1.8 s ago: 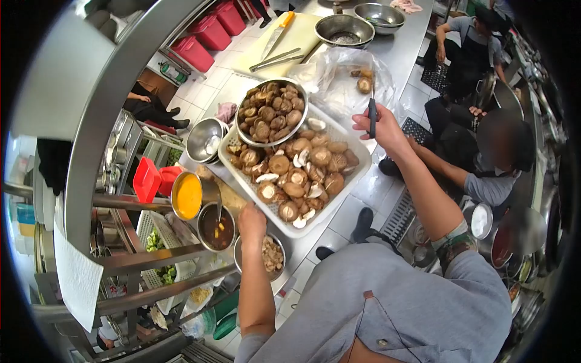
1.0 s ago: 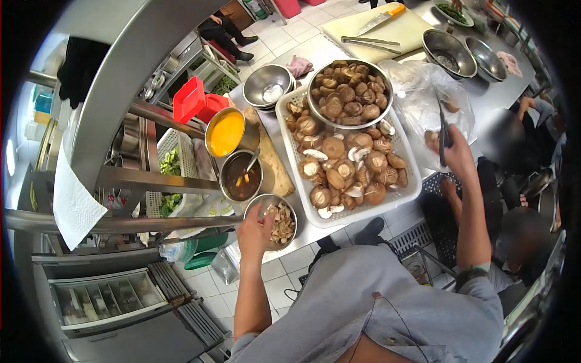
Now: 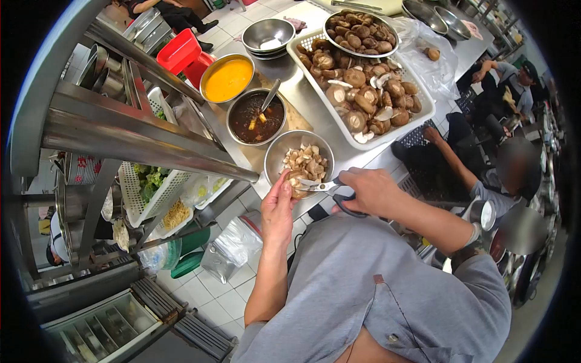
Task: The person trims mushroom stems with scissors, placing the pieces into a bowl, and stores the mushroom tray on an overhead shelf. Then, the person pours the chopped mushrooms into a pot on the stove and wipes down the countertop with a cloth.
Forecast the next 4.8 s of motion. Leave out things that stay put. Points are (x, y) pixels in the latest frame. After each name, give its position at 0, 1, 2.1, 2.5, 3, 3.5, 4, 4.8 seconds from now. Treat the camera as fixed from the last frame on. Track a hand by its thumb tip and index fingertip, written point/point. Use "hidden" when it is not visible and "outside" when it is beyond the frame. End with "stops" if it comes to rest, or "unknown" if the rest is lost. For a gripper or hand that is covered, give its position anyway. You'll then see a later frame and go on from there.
dark-handled kitchen scissors: (330, 186) (340, 195) (441, 58) (432, 48) (451, 65) (364, 150) (322, 187) (322, 188)
brown shiitake mushroom: (432, 54) (432, 54) (432, 54) (434, 62) (437, 77) (312, 148) (291, 182) (294, 180)
left hand: (286, 183)/(288, 171) (289, 176)/(288, 164) (380, 120)/(371, 103) (401, 123)/(398, 102) (390, 91)/(375, 74) (302, 149)/(301, 144) (281, 180)/(281, 176) (286, 178)/(284, 175)
right hand: (337, 210)/(347, 184) (334, 214)/(346, 206) (439, 70)/(443, 70) (432, 48)/(435, 48) (447, 71)/(440, 72) (361, 170)/(370, 149) (325, 208)/(338, 189) (320, 209)/(339, 191)

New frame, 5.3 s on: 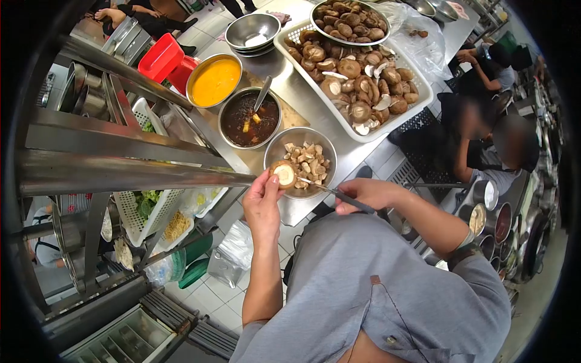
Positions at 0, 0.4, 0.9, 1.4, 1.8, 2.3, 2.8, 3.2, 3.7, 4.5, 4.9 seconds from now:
dark-handled kitchen scissors: (338, 193) (341, 185) (422, 94) (420, 30) (434, 42) (402, 123) (345, 186) (349, 193) (342, 194) (415, 111) (420, 39)
brown shiitake mushroom: (283, 174) (296, 168) (352, 104) (382, 115) stops
brown shiitake mushroom: hidden hidden hidden hidden (413, 55) (329, 134) (300, 182) (283, 179) (294, 177) (285, 158) (285, 158)
left hand: (272, 177)/(271, 169) (286, 170)/(285, 161) (351, 100)/(344, 93) (389, 99)/(380, 88) (395, 92)/(386, 80) (347, 127)/(335, 109) (304, 193)/(294, 175) (283, 184)/(279, 173) (287, 187)/(281, 173) (294, 158)/(281, 145) (326, 144)/(317, 135)
right hand: (335, 211)/(346, 207) (335, 204)/(352, 199) (416, 106)/(420, 106) (422, 33)/(423, 33) (429, 50)/(432, 53) (412, 151)/(417, 130) (351, 212)/(359, 183) (341, 205)/(351, 204) (339, 215)/(344, 204) (412, 122)/(419, 119) (428, 45)/(424, 40)

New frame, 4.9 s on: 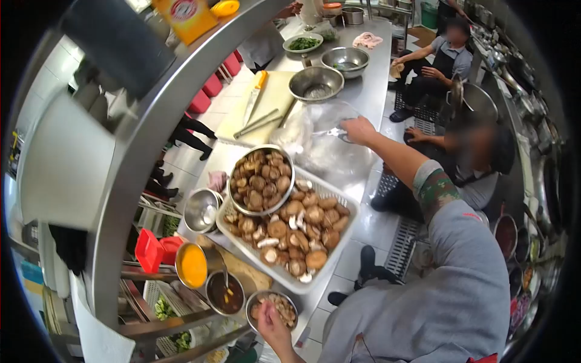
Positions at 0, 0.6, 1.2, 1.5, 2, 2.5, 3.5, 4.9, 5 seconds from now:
dark-handled kitchen scissors: (338, 132) (363, 121) (378, 132) (370, 134) (372, 137) (355, 133) (299, 316) (311, 316) (316, 312)
large clear plastic bag: (323, 141) (323, 141) (329, 134) (325, 119) (320, 131) stops
brown shiitake mushroom: hidden hidden hidden hidden (332, 125) (321, 137) (277, 324) (276, 318) (281, 314)
left hand: (273, 310)/(267, 302) (305, 136)/(296, 121) (277, 120)/(272, 123) (284, 84)/(279, 87) (352, 133)/(348, 125) (329, 142)/(315, 130) (270, 329)/(267, 320) (269, 322)/(267, 313) (274, 319)/(272, 309)
right hand: (347, 134)/(342, 129) (364, 132)/(368, 129) (373, 141)/(380, 143) (364, 143)/(370, 144) (364, 143)/(367, 147) (351, 141)/(359, 140) (310, 330)/(311, 310) (315, 334)/(324, 317) (321, 329)/(332, 314)

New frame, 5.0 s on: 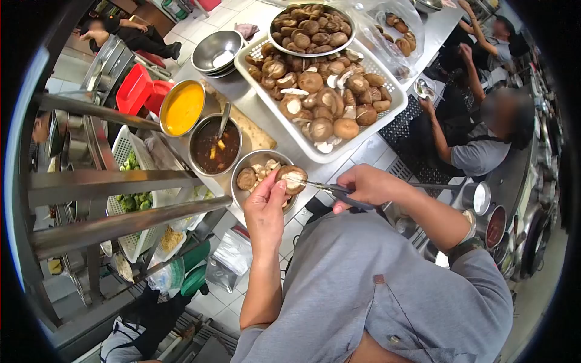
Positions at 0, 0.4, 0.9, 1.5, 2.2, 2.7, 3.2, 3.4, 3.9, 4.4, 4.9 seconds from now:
dark-handled kitchen scissors: (334, 190) (394, 157) (404, 130) (372, 96) (390, 94) (436, 99) (435, 83) (411, 81) (322, 166) (312, 200) (305, 193)
brown shiitake mushroom: (246, 179) (246, 179) (248, 178) (343, 130) (352, 99) hidden hidden hidden hidden hidden hidden
brown shiitake mushroom: hidden hidden (404, 46) (404, 46) (404, 46) (406, 48) (372, 49) (349, 76) (285, 173) (258, 194) (270, 184)
left hand: (282, 181)/(279, 171) (289, 129)/(274, 117) (251, 192)/(239, 177) (336, 141)/(348, 132) (347, 100)/(341, 88) (417, 54)/(424, 52) (394, 32)/(391, 38) (362, 50)/(362, 56) (274, 159)/(282, 160) (243, 197)/(247, 192) (256, 191)/(259, 178)
right hand: (337, 213)/(350, 199) (401, 173)/(400, 175) (410, 144)/(406, 149) (360, 129)/(362, 123) (377, 105)/(380, 106) (427, 99)/(430, 103) (437, 101)/(444, 97) (421, 104)/(430, 85) (342, 183)/(345, 157) (312, 223)/(326, 208) (307, 219)/(321, 204)

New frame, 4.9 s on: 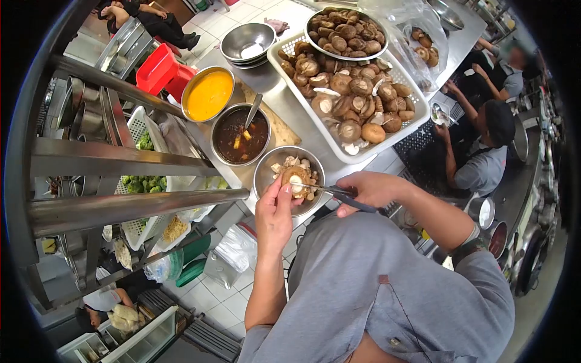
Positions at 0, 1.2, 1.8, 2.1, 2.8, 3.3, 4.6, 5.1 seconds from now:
dark-handled kitchen scissors: (334, 191) (437, 57) (425, 43) (447, 76) (351, 196) (339, 200) (327, 211) (373, 189)
brown shiitake mushroom: hidden hidden hidden (444, 89) (301, 185) (283, 192) (291, 193) (307, 173)
left hand: (286, 185)/(288, 172) (385, 96)/(377, 82) (378, 114)/(364, 89) (410, 122)/(396, 106) (296, 194)/(286, 174) (276, 203)/(270, 186) (284, 200)/(281, 186) (301, 181)/(299, 166)
right hand: (336, 217)/(346, 204) (440, 68)/(443, 66) (431, 55)/(433, 53) (452, 91)/(450, 85) (356, 223)/(363, 199) (340, 229)/(354, 205) (325, 236)/(336, 222) (360, 210)/(367, 202)

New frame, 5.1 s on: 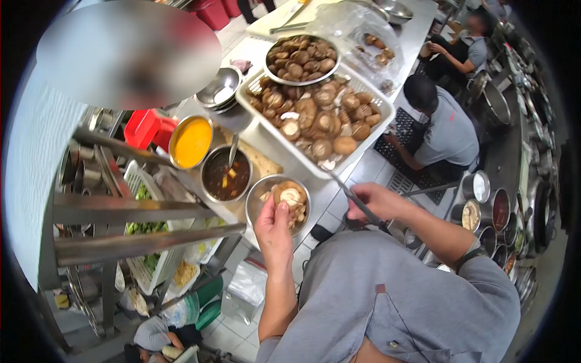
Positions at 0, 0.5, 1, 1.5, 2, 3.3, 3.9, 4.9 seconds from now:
dark-handled kitchen scissors: (352, 196) (377, 101) (390, 55) (388, 51) (359, 121) (310, 228) (320, 230) (399, 147)
brown shiitake mushroom: (288, 195) (330, 138) hidden hidden hidden hidden hidden hidden
brown shiitake mushroom: hidden hidden hidden hidden hidden (277, 222) (282, 216) (292, 107)
left hand: (284, 204)/(280, 191) (334, 139)/(327, 130) (344, 121)/(337, 113) (345, 116)/(332, 102) (352, 140)/(344, 129) (270, 229)/(277, 219) (271, 222)/(271, 210) (290, 105)/(281, 102)
right hand: (344, 218)/(351, 209) (365, 116)/(369, 113) (393, 65)/(396, 62) (388, 59)/(394, 56) (368, 141)/(369, 128) (310, 245)/(322, 233) (320, 249)/(325, 238) (401, 160)/(402, 165)

